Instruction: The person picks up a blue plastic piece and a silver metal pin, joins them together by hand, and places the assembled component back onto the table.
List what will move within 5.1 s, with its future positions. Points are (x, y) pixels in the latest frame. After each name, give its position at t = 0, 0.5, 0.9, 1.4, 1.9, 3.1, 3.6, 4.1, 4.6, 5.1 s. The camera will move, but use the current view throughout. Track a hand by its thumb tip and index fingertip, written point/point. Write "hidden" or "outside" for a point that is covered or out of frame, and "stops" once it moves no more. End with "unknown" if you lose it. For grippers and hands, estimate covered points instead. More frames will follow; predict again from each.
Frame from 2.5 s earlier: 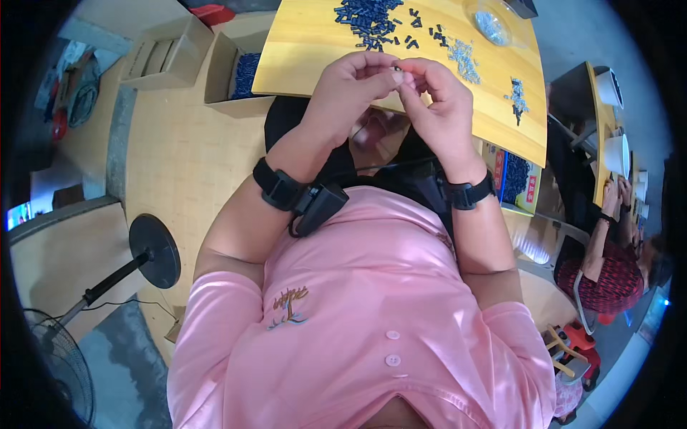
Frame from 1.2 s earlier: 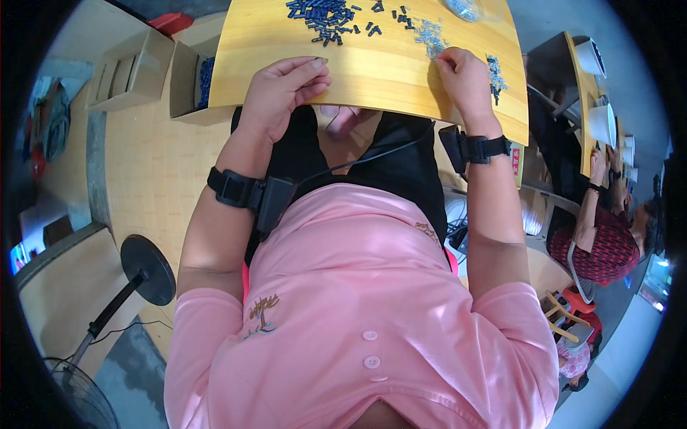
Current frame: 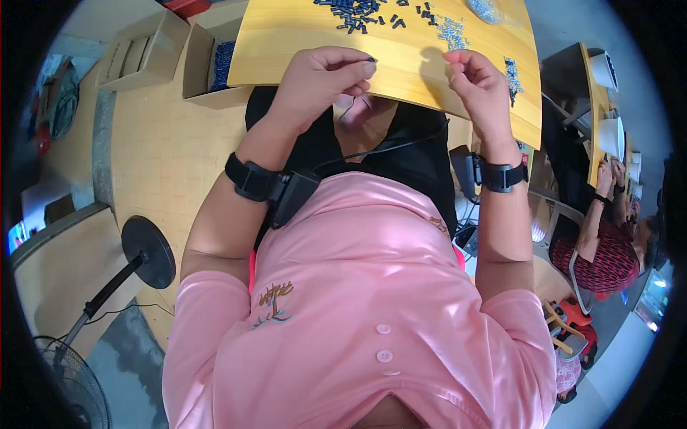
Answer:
small blue plastic piece: (371, 60) (390, 73) (391, 83) (380, 67) (366, 59) (381, 61) (389, 68) (385, 60) (384, 66) (375, 74)
silver metal pin: (449, 63) (393, 68) (394, 81) hidden hidden (383, 58) hidden hidden hidden hidden
small blue plastic piece: (395, 25) (395, 25) (395, 25) (395, 25) (395, 25) (395, 55) (392, 61) (385, 55) (383, 59) (374, 69)
left hand: (364, 65)/(365, 61) (387, 83)/(389, 77) (387, 90)/(389, 85) (377, 73)/(381, 75) (360, 57)/(366, 64) (373, 63)/(378, 63) (381, 70)/(390, 72) (374, 62)/(386, 68) (370, 60)/(389, 67) (370, 74)/(380, 82)
right hand: (452, 70)/(451, 67) (400, 70)/(398, 64) (400, 83)/(399, 80) (389, 83)/(389, 65) (412, 33)/(413, 27) (405, 51)/(397, 41) (403, 64)/(397, 50) (395, 62)/(388, 46) (378, 81)/(383, 52) (372, 88)/(376, 65)

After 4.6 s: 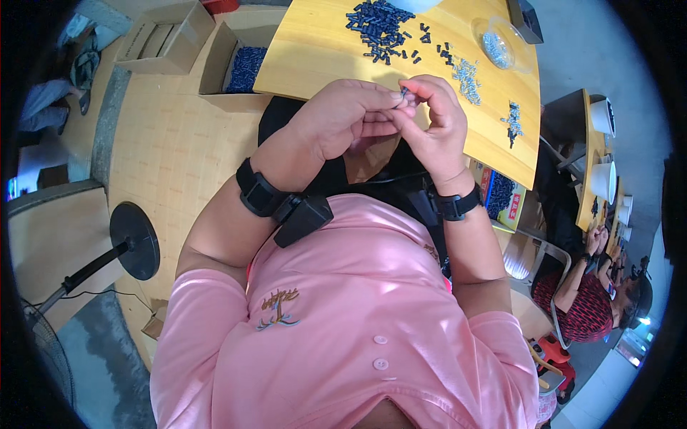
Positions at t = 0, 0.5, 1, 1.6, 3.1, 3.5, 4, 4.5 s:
left hand: (393, 90)/(407, 100) (391, 103)/(397, 111) (378, 103)/(385, 115) (367, 122)/(368, 132) (347, 69)/(352, 67) (346, 70)/(349, 69) unknown
right hand: (396, 110)/(406, 85) (390, 116)/(398, 95) (381, 119)/(396, 108) (372, 142)/(381, 135) (420, 70)/(424, 65) (404, 41)/(406, 36) stops

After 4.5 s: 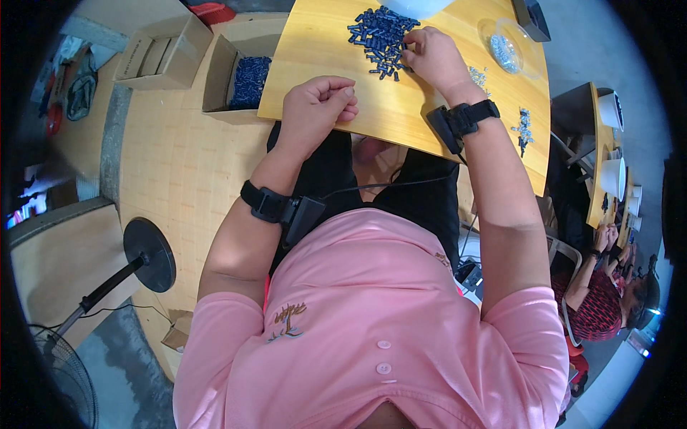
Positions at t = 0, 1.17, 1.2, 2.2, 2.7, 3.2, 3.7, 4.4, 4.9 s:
small blue plastic piece: (405, 46) (407, 112) (407, 112) (403, 120) (380, 101) (379, 103) (381, 103) (407, 115) (414, 124)
silver metal pin: hidden hidden hidden hidden hidden hidden hidden (454, 111) (423, 126)
right hand: (408, 52)/(410, 45) (415, 119)/(416, 109) (415, 119)/(417, 110) (410, 139)/(415, 124) (474, 104)/(476, 100) (470, 90)/(469, 86) (470, 93)/(469, 89) (442, 115)/(441, 108) (427, 127)/(426, 118)

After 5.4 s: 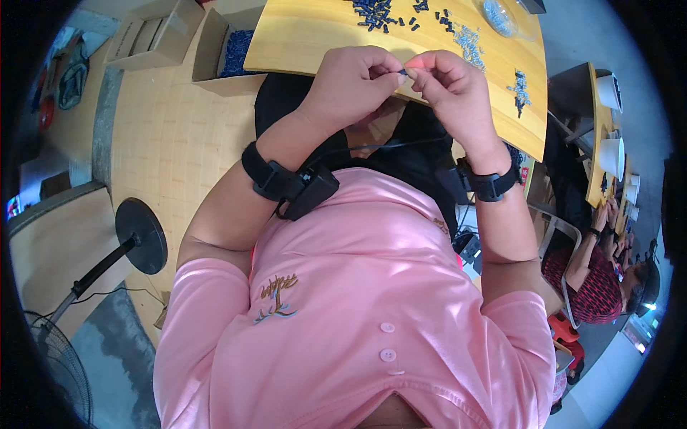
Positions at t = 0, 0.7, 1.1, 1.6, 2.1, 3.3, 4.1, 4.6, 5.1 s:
small blue plastic piece: (403, 72) (398, 70) (394, 63) (388, 62) (384, 56) (411, 64) stops
silver metal pin: (409, 73) (401, 70) (396, 68) (391, 65) (387, 57) hidden hidden hidden hidden
small blue plastic piece: (415, 27) (415, 27) (415, 27) (415, 27) (415, 30) (416, 57) (413, 61) (409, 63) (405, 58)
left hand: (399, 79)/(395, 76) (393, 72)/(395, 77) (392, 66)/(395, 71) (383, 62)/(386, 66) (379, 56)/(381, 60) (404, 65)/(411, 66) (402, 66)/(406, 70) (403, 67)/(406, 70) (398, 61)/(407, 69)
right hand: (415, 75)/(412, 69) (402, 85)/(408, 67) (398, 80)/(404, 65) (423, 28)/(429, 30) (420, 29)/(424, 29) (424, 58)/(420, 47) (423, 63)/(421, 53) (420, 68)/(418, 60) (403, 82)/(409, 51)

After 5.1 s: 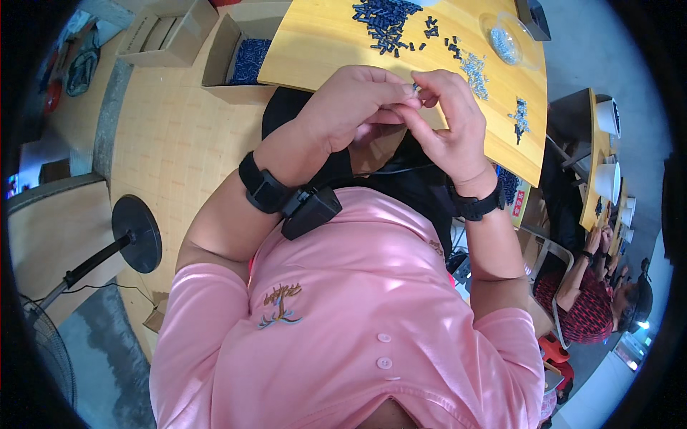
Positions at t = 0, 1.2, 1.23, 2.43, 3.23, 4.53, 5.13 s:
small blue plastic piece: hidden hidden hidden hidden hidden (394, 82) (404, 95)
left hand: (407, 87)/(415, 94) (398, 111)/(397, 124) (397, 112)/(396, 126) (226, 29)/(230, 30) (323, 54)/(329, 51) (385, 83)/(391, 81) (397, 93)/(403, 95)
right hand: (410, 107)/(419, 78) (399, 122)/(417, 118) (399, 123)/(417, 120) (421, 125)/(430, 126) (389, 35)/(392, 35) (398, 91)/(397, 80) (404, 108)/(411, 96)

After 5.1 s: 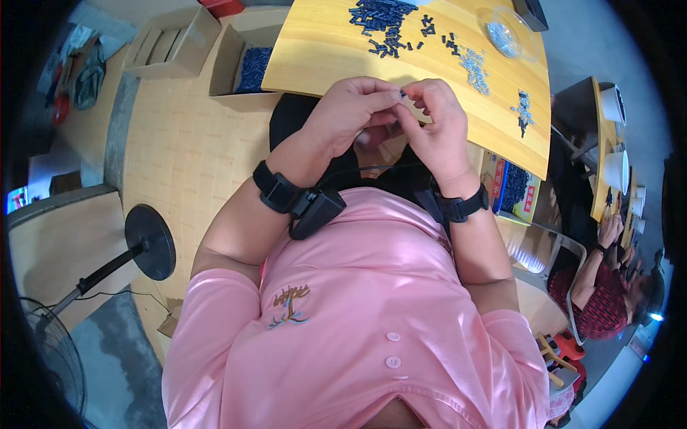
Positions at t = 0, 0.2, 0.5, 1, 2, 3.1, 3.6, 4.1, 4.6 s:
small blue plastic piece: (403, 94) (397, 93) (391, 88) (366, 75) (372, 77) (400, 88) (400, 87) (377, 85) (353, 71)
left hand: (395, 92)/(402, 94) (394, 97)/(400, 96) (383, 86)/(388, 88) (359, 73)/(365, 77) (367, 78)/(371, 79) (397, 95)/(399, 91) (396, 96)/(396, 93) (380, 94)/(381, 93) (349, 71)/(353, 77)
right hand: (403, 107)/(409, 94) (400, 110)/(407, 96) (419, 106)/(425, 94) (473, 98)/(475, 96) (464, 82)/(466, 86) (417, 84)/(411, 76) (409, 87)/(409, 86) (389, 115)/(386, 85) (404, 70)/(403, 62)

